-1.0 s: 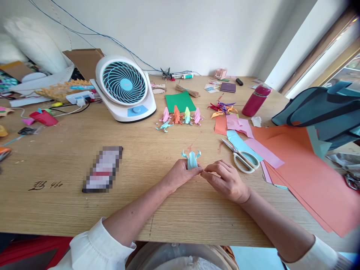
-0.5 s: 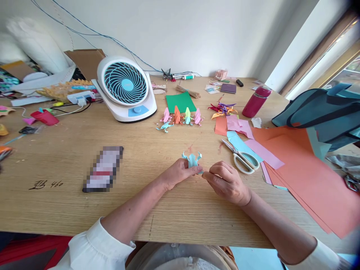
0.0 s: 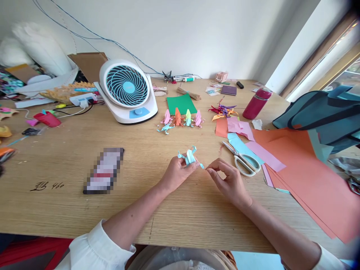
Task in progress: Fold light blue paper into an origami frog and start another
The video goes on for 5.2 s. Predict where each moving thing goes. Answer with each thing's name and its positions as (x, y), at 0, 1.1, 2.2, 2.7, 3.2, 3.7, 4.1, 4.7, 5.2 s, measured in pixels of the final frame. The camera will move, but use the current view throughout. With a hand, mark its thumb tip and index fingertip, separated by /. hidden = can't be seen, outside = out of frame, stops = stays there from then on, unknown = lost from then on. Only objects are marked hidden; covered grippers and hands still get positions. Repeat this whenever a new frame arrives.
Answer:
light blue origami frog: (190, 157) (193, 163) (193, 156) (199, 162) (207, 164) (210, 166) stops
left hand: (200, 163)/(197, 167) (205, 168)/(203, 173) (202, 165)/(199, 168) (208, 172)/(205, 167) (206, 168)/(202, 173) (202, 172)/(201, 173) (201, 171)/(201, 173) (200, 169)/(199, 172) (200, 169)/(198, 173)
right hand: (208, 170)/(208, 174) (204, 171)/(204, 174) (213, 165)/(207, 166) (210, 163)/(204, 170) (208, 167)/(209, 172) (204, 171)/(208, 170) (202, 172)/(207, 176) (203, 170)/(209, 178) (209, 163)/(206, 176)

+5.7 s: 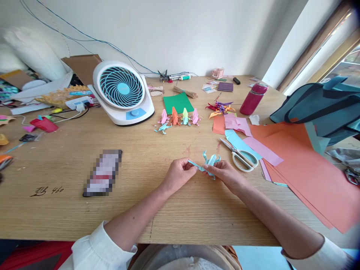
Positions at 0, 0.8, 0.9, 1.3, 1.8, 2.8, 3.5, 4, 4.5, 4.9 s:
left hand: (197, 167)/(196, 173) (193, 169)/(195, 172) (192, 169)/(195, 171) (193, 168)/(198, 169) (194, 169)/(198, 169) (199, 169)/(204, 166) (196, 167)/(200, 168) (193, 166)/(197, 169) stops
right hand: (202, 167)/(204, 174) (199, 170)/(205, 178) (199, 170)/(204, 178) (201, 169)/(205, 175) (198, 169)/(211, 177) (207, 163)/(211, 173) (201, 167)/(205, 175) (200, 169)/(207, 176) (203, 168)/(207, 173) (201, 170)/(205, 173)

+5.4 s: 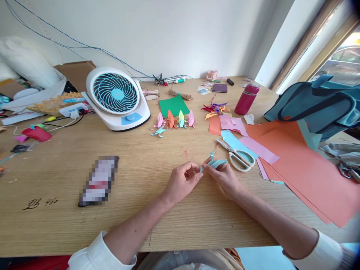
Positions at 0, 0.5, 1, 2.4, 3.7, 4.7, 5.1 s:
light blue origami frog: (215, 164) (215, 164) (216, 163) (214, 163) (207, 164) (212, 161) (212, 161)
left hand: (200, 173)/(200, 174) (197, 173)/(199, 175) (196, 170)/(195, 174) (201, 171)/(198, 176) (193, 169)/(196, 171) (195, 170)/(200, 167) (197, 170)/(201, 169)

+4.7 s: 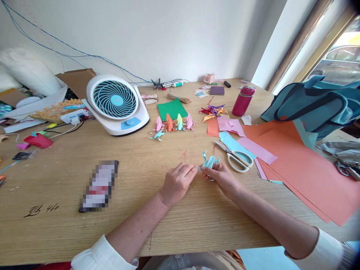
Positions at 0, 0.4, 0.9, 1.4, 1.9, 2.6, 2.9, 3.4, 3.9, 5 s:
light blue origami frog: (210, 163) (210, 163) (207, 168) (207, 168) (208, 165) (210, 193) (209, 195) (212, 168) (209, 166) (208, 165)
left hand: (193, 172)/(198, 169) (195, 172)/(199, 171) (194, 172)/(194, 176) (193, 175)/(196, 178) (195, 174)/(197, 176) (199, 174)/(194, 182) (200, 176)/(195, 182) (198, 176)/(196, 179) (200, 177)/(197, 179) (199, 176)/(195, 182)
right hand: (200, 168)/(204, 175) (200, 169)/(204, 175) (196, 173)/(206, 180) (196, 173)/(201, 179) (197, 171)/(203, 176) (205, 188)/(197, 186) (205, 189)/(195, 188) (199, 173)/(202, 178) stops

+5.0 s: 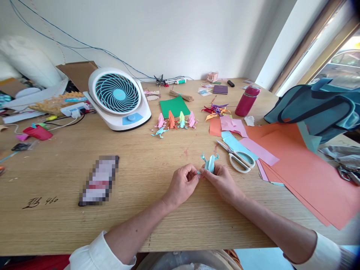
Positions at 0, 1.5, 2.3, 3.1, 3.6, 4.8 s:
light blue origami frog: (210, 164) (203, 157) (203, 157) (207, 163) (206, 169) (202, 173)
left hand: (201, 175)/(196, 180) (194, 165)/(188, 172) (194, 165)/(188, 172) (196, 170)/(193, 174) (196, 176)/(195, 181) (194, 177)/(193, 180)
right hand: (199, 171)/(202, 174) (206, 162)/(203, 171) (207, 164)/(207, 170) (207, 164)/(207, 167) (208, 168)/(210, 173) (204, 181)/(205, 182)

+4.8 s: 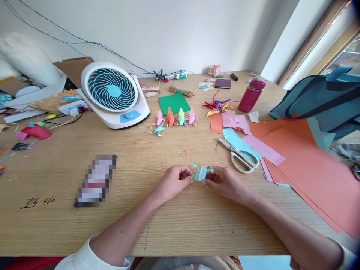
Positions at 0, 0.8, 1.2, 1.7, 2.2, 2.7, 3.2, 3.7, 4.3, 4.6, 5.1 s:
light blue origami frog: (201, 174) (199, 170) (200, 167) (199, 168) (199, 168) (198, 168) (197, 168) (196, 168) (196, 167) (194, 167) (191, 166)
left hand: (194, 178)/(192, 181) (195, 183)/(204, 181) (193, 181)/(203, 177) (192, 182)/(200, 173) stops
right hand: (204, 182)/(205, 184) (205, 178)/(208, 181) (204, 178)/(208, 180) (209, 174)/(210, 177) (209, 182)/(208, 181) (208, 182)/(209, 180) (212, 176)/(207, 175) (210, 177)/(205, 176) (205, 177)/(204, 179) (205, 174)/(202, 175) (204, 171)/(201, 171)

